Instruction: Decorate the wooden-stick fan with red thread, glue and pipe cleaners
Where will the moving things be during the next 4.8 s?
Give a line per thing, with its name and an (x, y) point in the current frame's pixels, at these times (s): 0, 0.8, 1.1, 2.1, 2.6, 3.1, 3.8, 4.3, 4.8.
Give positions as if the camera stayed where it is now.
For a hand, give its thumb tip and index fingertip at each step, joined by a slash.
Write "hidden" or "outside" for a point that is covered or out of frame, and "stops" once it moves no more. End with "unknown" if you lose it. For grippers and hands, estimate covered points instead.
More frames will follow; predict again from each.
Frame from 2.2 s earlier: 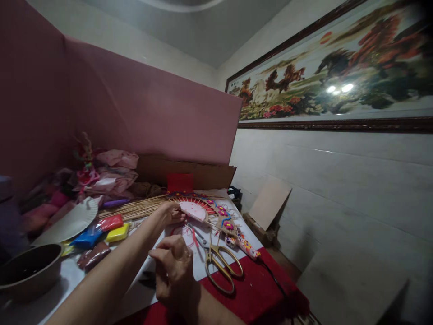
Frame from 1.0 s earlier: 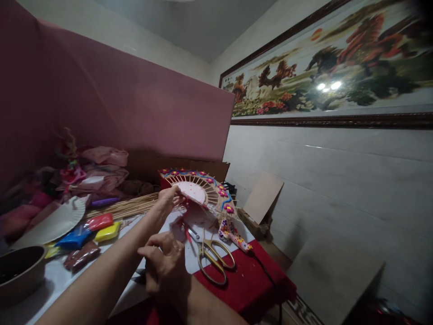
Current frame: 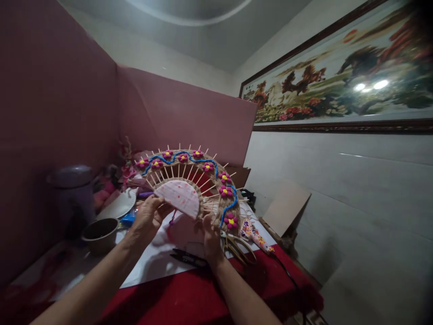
wooden-stick fan with flowers: (188, 183) (178, 190) (185, 186) (236, 170) (222, 174) (212, 177) (174, 181) (169, 182) (169, 183)
left hand: (166, 199)/(164, 195) (158, 210)/(154, 208) (167, 202)/(164, 197) (171, 192)/(177, 188) unknown
right hand: (205, 213)/(196, 213) (202, 214)/(194, 218) (196, 216)/(191, 216) (230, 192)/(231, 191) (221, 195)/(221, 194) (214, 195)/(213, 195) (213, 202)/(209, 207) (235, 200)/(227, 208) (221, 204)/(213, 208)

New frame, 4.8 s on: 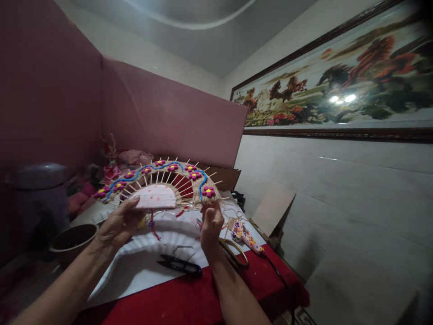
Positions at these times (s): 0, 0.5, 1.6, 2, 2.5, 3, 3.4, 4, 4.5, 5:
wooden-stick fan with flowers: (158, 184) (159, 184) (161, 183) (162, 182) (160, 180) (159, 181) (159, 180) (159, 180) (163, 182) (171, 187)
left hand: (140, 201)/(142, 194) (141, 200)/(144, 192) (142, 200)/(145, 190) (145, 200)/(148, 190) (142, 200)/(143, 192) (140, 199)/(142, 189) (140, 200)/(141, 192) (141, 199)/(141, 190) (152, 202)/(153, 191) (160, 210)/(163, 198)

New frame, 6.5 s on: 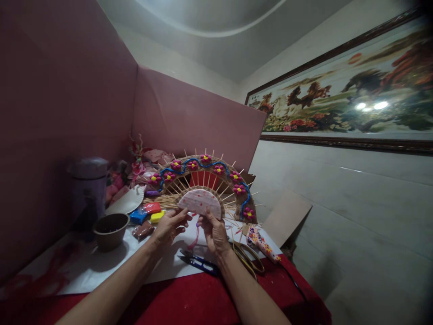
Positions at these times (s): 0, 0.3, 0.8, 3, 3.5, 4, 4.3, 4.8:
wooden-stick fan with flowers: (204, 185) (199, 186) (198, 189) (220, 166) (229, 172) (226, 171) (228, 167) (226, 171)
gold-handled scissors: (244, 256) (244, 256) (244, 256) (244, 256) (242, 254) (232, 240) (219, 203) (229, 209)
right hand: (206, 209)/(205, 209) (202, 212)/(202, 210) (205, 211)/(199, 211) (253, 180)/(250, 174) (261, 185)/(262, 184) (258, 185)/(259, 184) (257, 181)/(259, 179) (255, 179)/(253, 175)

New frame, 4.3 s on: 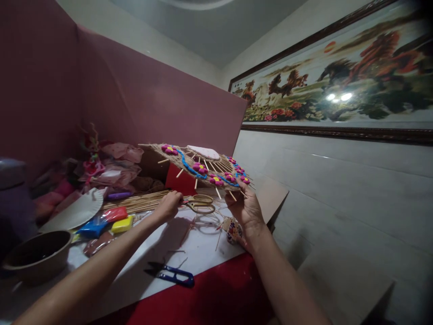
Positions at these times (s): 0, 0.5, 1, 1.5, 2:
wooden-stick fan with flowers: (202, 163) (202, 167) (200, 167) (187, 184) (170, 210)
gold-handled scissors: (196, 203) (207, 208) (219, 214) (220, 261) (231, 274)
right hand: (235, 178)/(236, 175) (232, 175)/(230, 170) (236, 177)/(235, 172) (225, 195)/(221, 191) (196, 221)/(197, 221)

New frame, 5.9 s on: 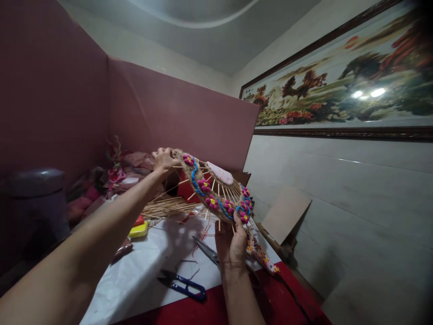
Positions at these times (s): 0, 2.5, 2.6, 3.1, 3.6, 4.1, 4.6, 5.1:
wooden-stick fan with flowers: (215, 188) (213, 191) (211, 190) (185, 205) (172, 218) (172, 214) (166, 217) (167, 219)
ball of jute twine: (175, 157) hidden (178, 217) hidden hidden hidden hidden (181, 260)
right hand: (235, 208)/(233, 200) (233, 209)/(229, 206) (231, 210)/(228, 205) (204, 218)/(202, 220) (189, 225)/(192, 227) (178, 217)/(183, 224) (167, 232)/(168, 231) (185, 266)/(188, 253)

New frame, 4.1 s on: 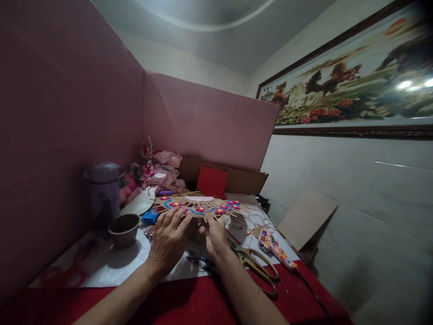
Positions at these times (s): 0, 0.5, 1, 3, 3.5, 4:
wooden-stick fan with flowers: (198, 204) (193, 206) (193, 208) (191, 209) stops
left hand: (184, 228)/(193, 215) (180, 222)/(183, 219) (178, 222)/(181, 220) (188, 231)/(191, 234) (195, 247)/(199, 251) (185, 231)/(190, 228)
right hand: (204, 207)/(207, 213) (195, 218)/(196, 217) (210, 248)/(212, 238) unknown

